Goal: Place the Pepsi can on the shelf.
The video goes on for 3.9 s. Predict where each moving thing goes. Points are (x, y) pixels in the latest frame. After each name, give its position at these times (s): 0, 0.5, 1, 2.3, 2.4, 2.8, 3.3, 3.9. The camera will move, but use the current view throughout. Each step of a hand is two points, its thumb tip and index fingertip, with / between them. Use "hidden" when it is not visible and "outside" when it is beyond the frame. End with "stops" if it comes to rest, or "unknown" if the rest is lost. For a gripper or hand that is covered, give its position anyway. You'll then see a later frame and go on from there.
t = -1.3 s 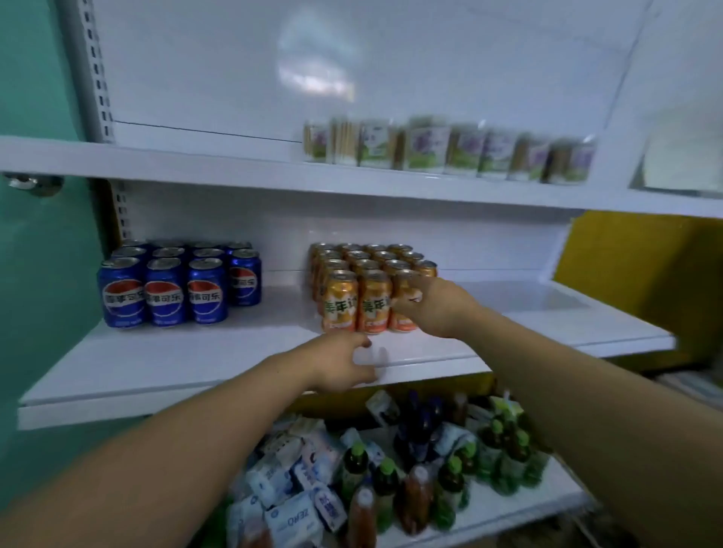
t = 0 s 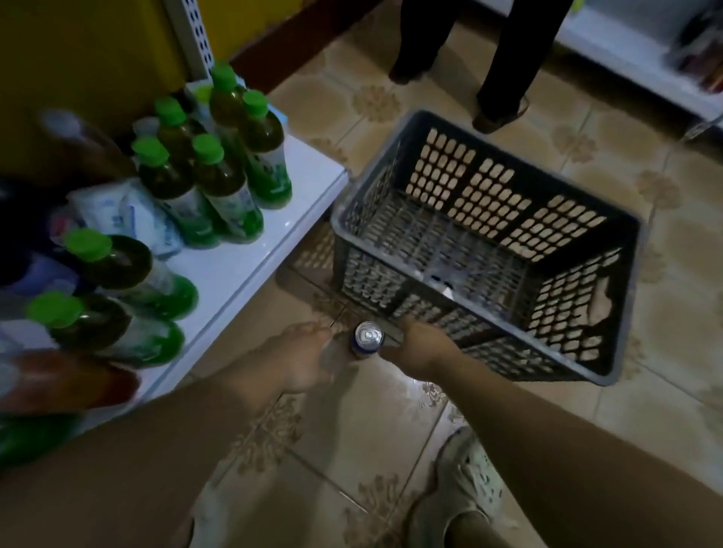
blue Pepsi can: (366, 339) (360, 335) (301, 267) hidden hidden hidden hidden hidden
left hand: (337, 374)/(331, 325) (340, 375)/(330, 337) (306, 334)/(268, 217) unknown
right hand: (377, 347)/(392, 326) (352, 346)/(370, 316) (274, 290)/(317, 209) unknown

